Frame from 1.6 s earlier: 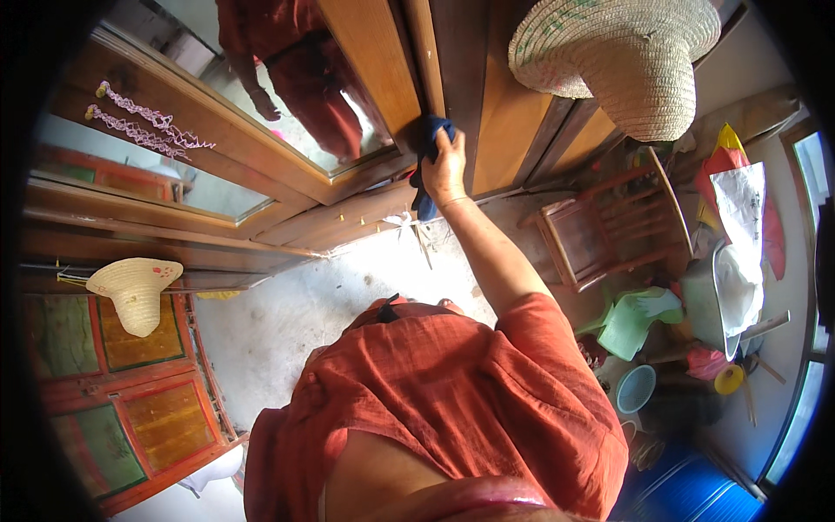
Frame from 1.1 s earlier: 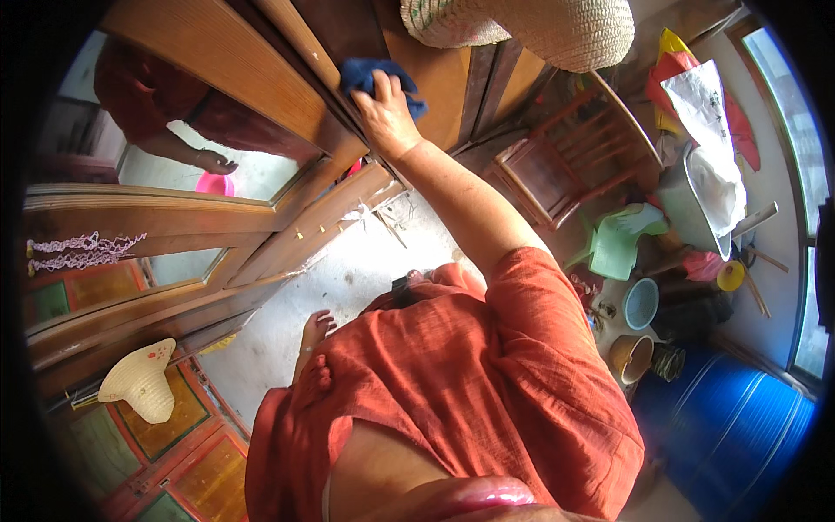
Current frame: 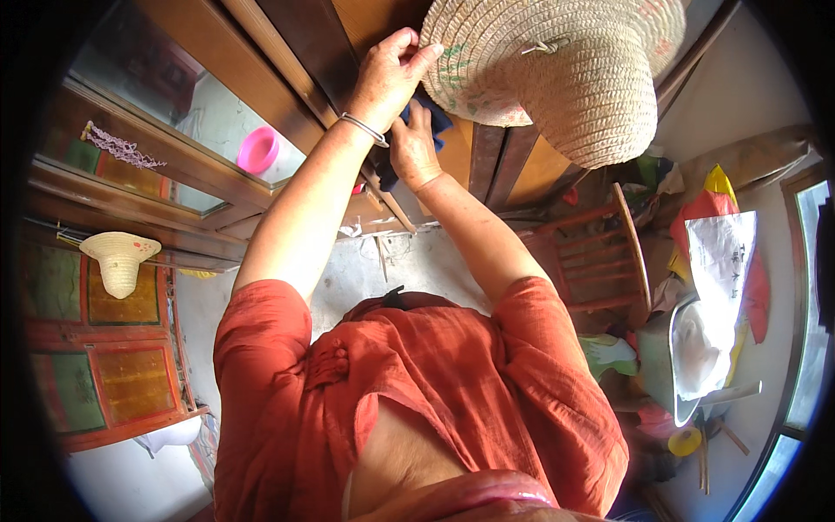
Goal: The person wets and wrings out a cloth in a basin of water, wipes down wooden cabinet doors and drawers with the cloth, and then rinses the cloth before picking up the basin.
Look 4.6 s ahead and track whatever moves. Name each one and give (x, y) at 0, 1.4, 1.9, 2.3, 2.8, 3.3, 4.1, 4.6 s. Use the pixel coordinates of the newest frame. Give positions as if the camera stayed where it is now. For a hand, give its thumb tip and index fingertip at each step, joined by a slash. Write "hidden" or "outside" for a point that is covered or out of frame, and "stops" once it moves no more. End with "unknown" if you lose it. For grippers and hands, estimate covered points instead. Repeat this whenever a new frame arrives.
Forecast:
dark blue cloth: (424, 124) (516, 172) (419, 145) (408, 137) (445, 156) (423, 171) (469, 200) (462, 167)
woven straw hat with green print: (568, 68) (528, 103) (544, 107) (551, 99) stops
left hand: (439, 50)/(427, 51) (392, 71)/(385, 66) (384, 107)/(357, 76) (352, 150)/(343, 133) (366, 151)/(360, 144) (361, 152)/(350, 148) (364, 152)/(362, 150) unknown
right hand: (396, 133)/(386, 112) (480, 144)/(488, 120) (410, 166)/(395, 153) (392, 171)/(380, 164) (432, 163)/(425, 157) (418, 185)/(404, 181) (459, 197)/(458, 194) (427, 174)/(428, 168)

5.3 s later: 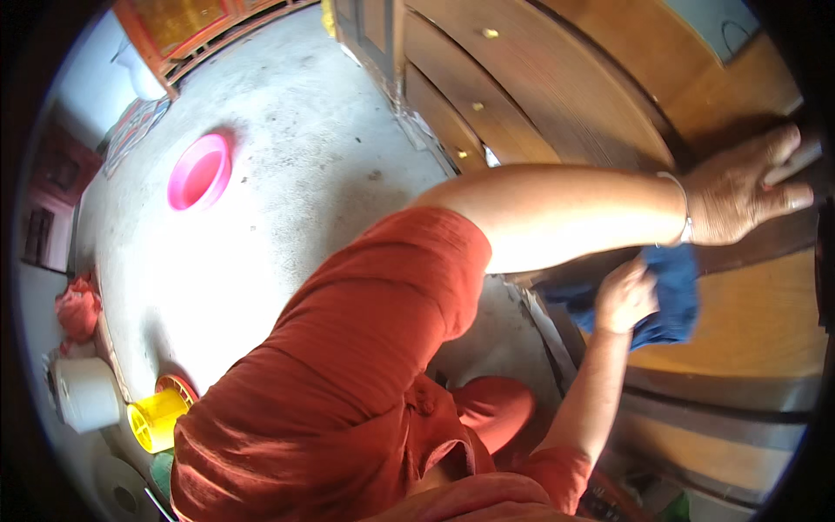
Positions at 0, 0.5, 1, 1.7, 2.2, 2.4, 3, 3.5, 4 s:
dark blue cloth: (659, 298) (601, 345) (622, 309) (711, 359) (765, 401) (773, 298) hidden (773, 439) (703, 471)
right hand: (640, 268)/(655, 255) (590, 333)/(583, 330) (621, 302)/(633, 295) (690, 325)/(705, 313) (761, 356)/(777, 350) (754, 272)/(766, 259) unknown

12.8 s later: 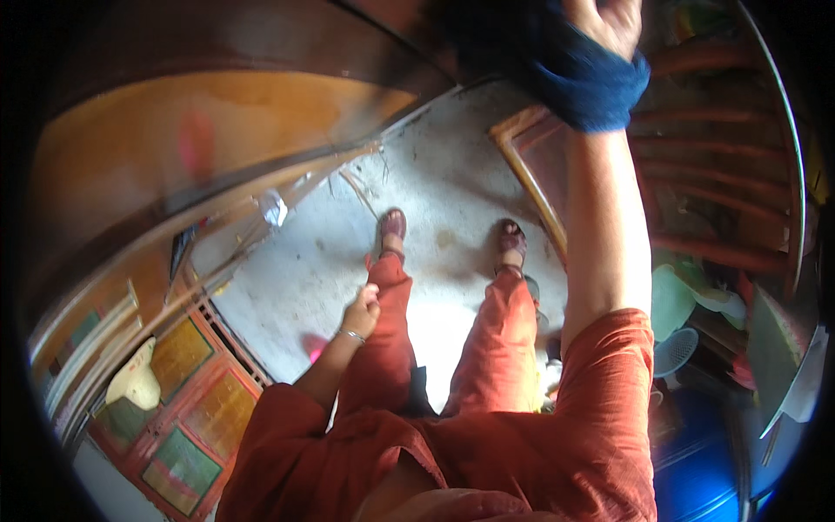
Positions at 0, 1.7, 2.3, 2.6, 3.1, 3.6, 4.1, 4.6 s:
dark blue cloth: (584, 76) hidden (210, 209) (214, 126) (324, 146) (364, 150) (507, 123) (477, 141)
left hand: (372, 306)/(370, 293) (357, 275)/(359, 268) (360, 302)/(360, 293) (350, 299)/(353, 289) (346, 306)/(346, 303) (331, 305)/(339, 297) (342, 304)/(349, 295) (345, 304)/(351, 296)

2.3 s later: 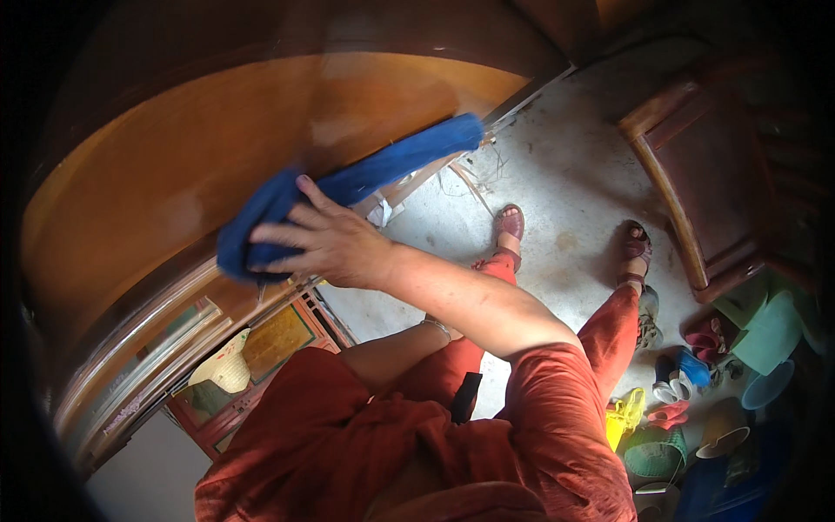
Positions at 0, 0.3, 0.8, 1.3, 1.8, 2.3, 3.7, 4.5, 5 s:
dark blue cloth: (294, 209) (274, 116) (435, 130) (483, 133) (655, 111) (616, 129) (730, 243) (746, 203) (749, 202)
left hand: (474, 303)/(476, 293) (463, 299)/(467, 288) (458, 307)/(459, 303) (442, 305)/(451, 297) (454, 304)/(462, 296) (457, 305)/(465, 297) (466, 307)/(474, 299) (469, 316)/(475, 307) (471, 316)/(477, 308)
right hand: (301, 243)/(291, 232) (302, 138)/(284, 132) (417, 146)/(420, 120) (476, 128)/(486, 123) (676, 73)/(708, 66) (631, 148)/(632, 130) (727, 266)/(737, 248) (751, 219)/(760, 201) (730, 117)/(732, 102)

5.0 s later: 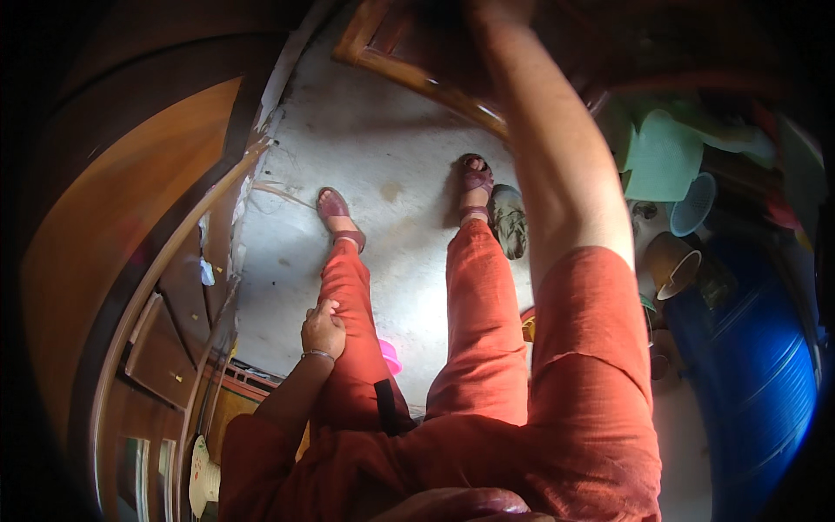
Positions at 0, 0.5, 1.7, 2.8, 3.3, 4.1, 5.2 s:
dark blue cloth: (551, 48) (555, 46) (792, 122) hidden outside (390, 56) (430, 427)
left hand: (333, 319)/(333, 308) (331, 316)/(331, 305) (322, 304)/(324, 292) (326, 297)/(324, 285) (338, 312)/(336, 301) (331, 312)/(331, 301) (265, 199)/(272, 183)
right hand: outside (583, 44)/(588, 42) unknown

